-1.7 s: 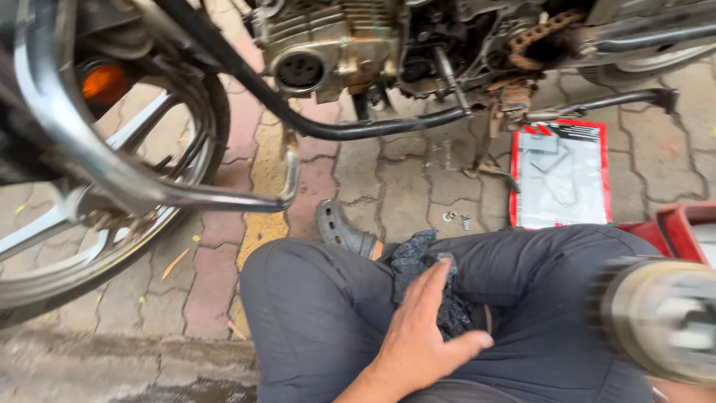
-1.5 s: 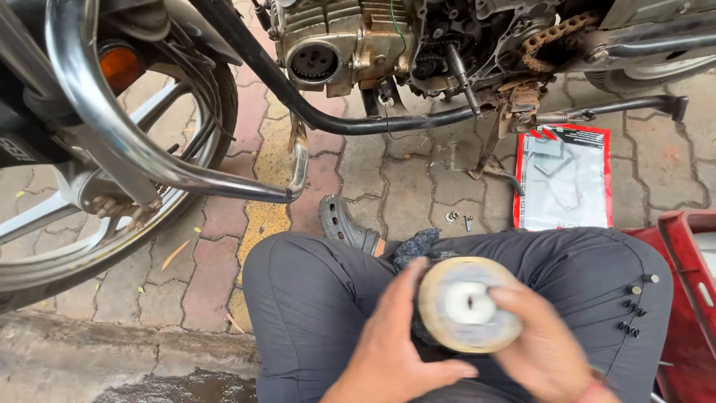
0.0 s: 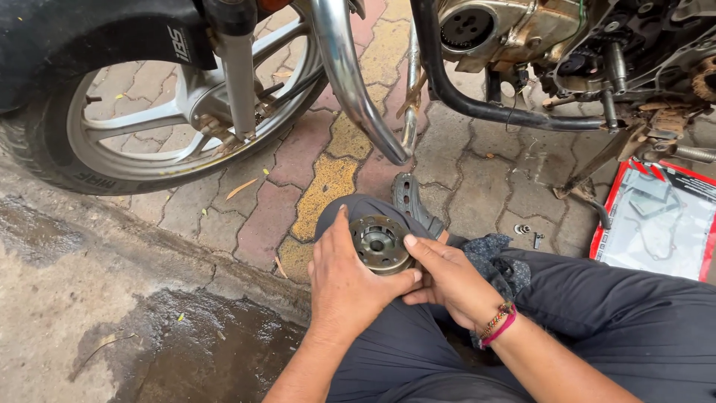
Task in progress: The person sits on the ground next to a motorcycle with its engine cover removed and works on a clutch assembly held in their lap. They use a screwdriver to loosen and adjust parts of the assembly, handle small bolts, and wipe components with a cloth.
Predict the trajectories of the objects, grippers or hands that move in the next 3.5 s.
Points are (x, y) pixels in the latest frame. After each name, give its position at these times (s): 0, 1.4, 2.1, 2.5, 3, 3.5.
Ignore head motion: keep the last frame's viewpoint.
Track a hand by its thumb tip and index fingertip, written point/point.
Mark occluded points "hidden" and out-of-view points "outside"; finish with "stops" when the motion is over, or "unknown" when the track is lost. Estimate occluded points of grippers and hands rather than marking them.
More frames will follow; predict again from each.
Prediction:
round metal clutch rotor assembly: (379, 243) (348, 246) stops
left hand: (413, 280)/(337, 210) (370, 287)/(316, 201) (333, 247)/(326, 209) (332, 241)/(326, 210) (353, 265)/(318, 209) (362, 290)/(330, 209)
right hand: (413, 237)/(395, 256) (380, 253)/(380, 227) (372, 265)/(384, 232) (377, 271)/(388, 237) (403, 288)/(402, 258) (420, 297)/(416, 272)

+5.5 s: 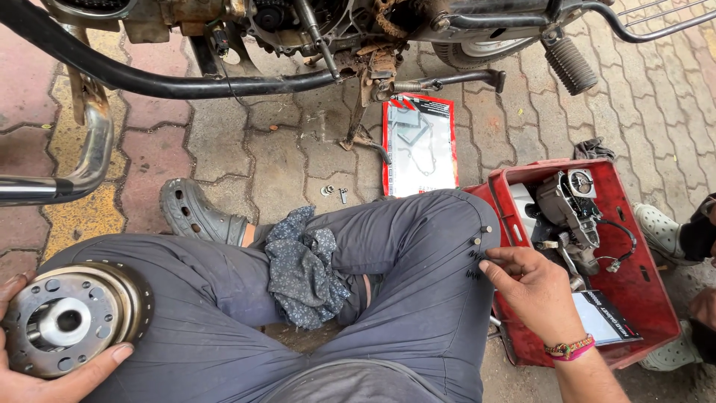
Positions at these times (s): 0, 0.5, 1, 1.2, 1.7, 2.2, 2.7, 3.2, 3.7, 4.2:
round metal clutch rotor assembly: hidden (84, 318) (72, 323) (117, 302) (123, 293) (127, 289) (162, 344) (184, 361) (192, 362) (199, 360)
small black coil spring: (474, 255) (476, 260) (396, 281) (319, 286) (125, 299) (124, 292) (148, 314) (175, 333) (160, 338) (154, 348)
right hand: (485, 268)/(490, 255) (483, 271)/(487, 261) (421, 287)/(422, 270) (335, 296)/(330, 278) (175, 286)/(173, 267) (168, 288)/(168, 274) (210, 300)/(204, 293) (214, 323)/(210, 312) (199, 330)/(199, 320) (203, 333)/(205, 324)

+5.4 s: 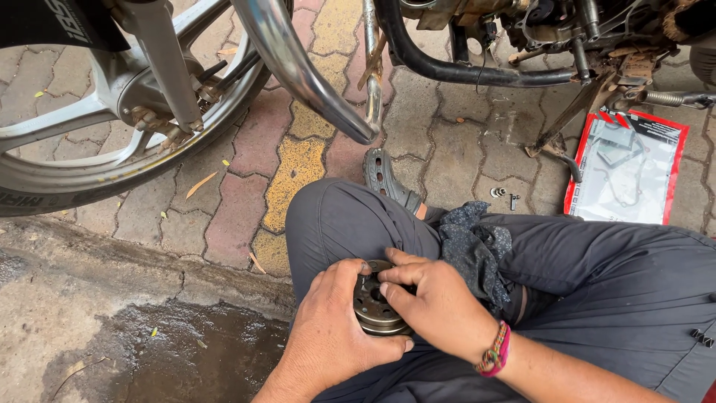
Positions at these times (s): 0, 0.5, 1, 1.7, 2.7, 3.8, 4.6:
round metal clutch rotor assembly: (380, 299) (381, 299) (387, 323) (390, 334) (390, 331) (354, 329) (368, 348)
left hand: (404, 345)/(364, 263) (401, 343)/(362, 265) (412, 362)/(362, 290) (376, 317)/(371, 285) (376, 311)/(372, 286) (339, 316)/(336, 291) (355, 324)/(348, 302)
right hand: (386, 292)/(379, 281) (389, 310)/(378, 281) (393, 377)/(382, 304) (400, 375)/(381, 311) (404, 377)/(383, 310) outside (630, 361)/(630, 360)

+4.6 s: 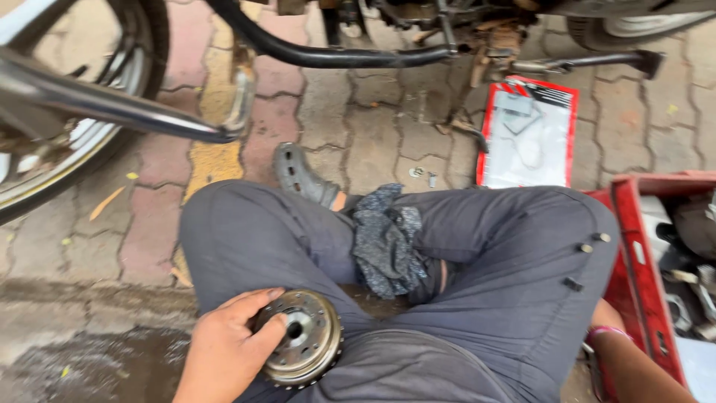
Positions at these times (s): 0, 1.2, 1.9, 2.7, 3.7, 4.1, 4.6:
round metal clutch rotor assembly: (298, 337) (283, 333) (298, 330) (287, 349) (279, 350) stops
screwdriver with green handle and yellow shaft: hidden (645, 281) (407, 255) (337, 265) (446, 253) (378, 250) (363, 268)
left hand: (279, 316)/(274, 295) (269, 311)/(264, 287) (288, 312)/(285, 283) (268, 352)/(253, 322) (301, 293)/(299, 268) (317, 295)/(319, 272) (326, 298)/(327, 285)
right hand: (568, 303)/(570, 302) (674, 332)/(665, 316) (413, 262)/(415, 245) (344, 286)/(337, 246) (455, 201)/(431, 209) (454, 216)/(442, 209) (429, 232)/(416, 212)

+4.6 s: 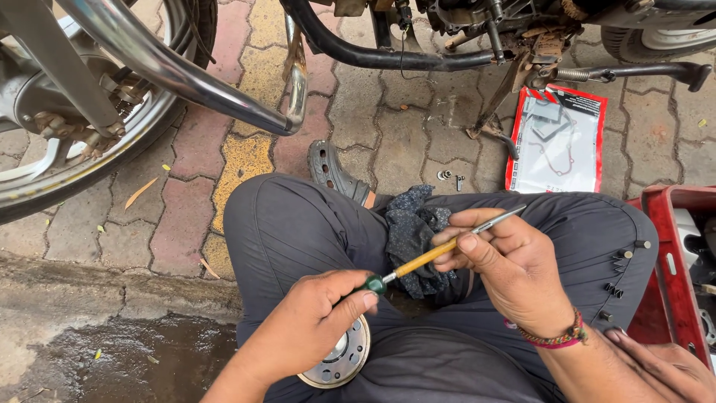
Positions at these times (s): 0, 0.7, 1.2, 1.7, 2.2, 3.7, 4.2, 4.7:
screwdriver with green handle and yellow shaft: (405, 270) (388, 252) (481, 286) (479, 316) (445, 358) (400, 375) (392, 372) (359, 348)
left hand: (370, 297)/(368, 284) (377, 266)/(389, 287) (319, 364)/(310, 281) (334, 380)/(328, 278) (348, 392)/(313, 280) (346, 393)/(318, 288) (405, 385)/(414, 373) (427, 391)/(421, 373)
right hand: (473, 238)/(459, 218) (431, 245)/(438, 197) (438, 252)/(430, 242) (436, 292)/(403, 279) (391, 351)/(365, 324) (359, 370)/(341, 344) (378, 373)/(344, 341) (385, 387)/(343, 346)

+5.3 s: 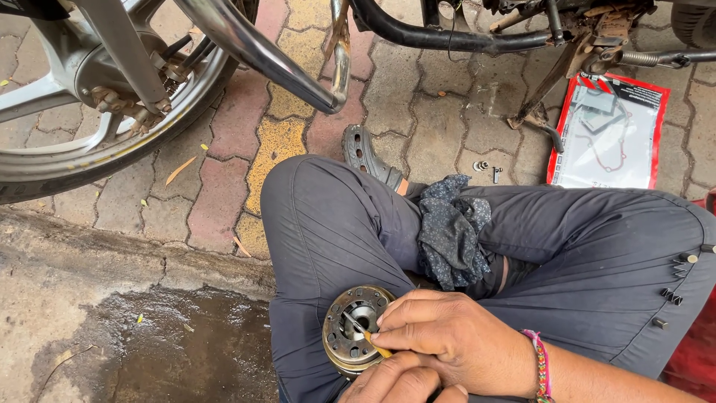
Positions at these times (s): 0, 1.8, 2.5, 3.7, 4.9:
screwdriver with green handle and yellow shaft: (383, 350) (385, 348) (374, 342) (373, 339) hidden
small steel roller: (708, 247) (565, 255) hidden hidden hidden
right hand: (399, 371)/(373, 341) (571, 271)/(567, 248) (355, 317)/(343, 309) (352, 305)/(347, 293) (352, 303)/(351, 291)

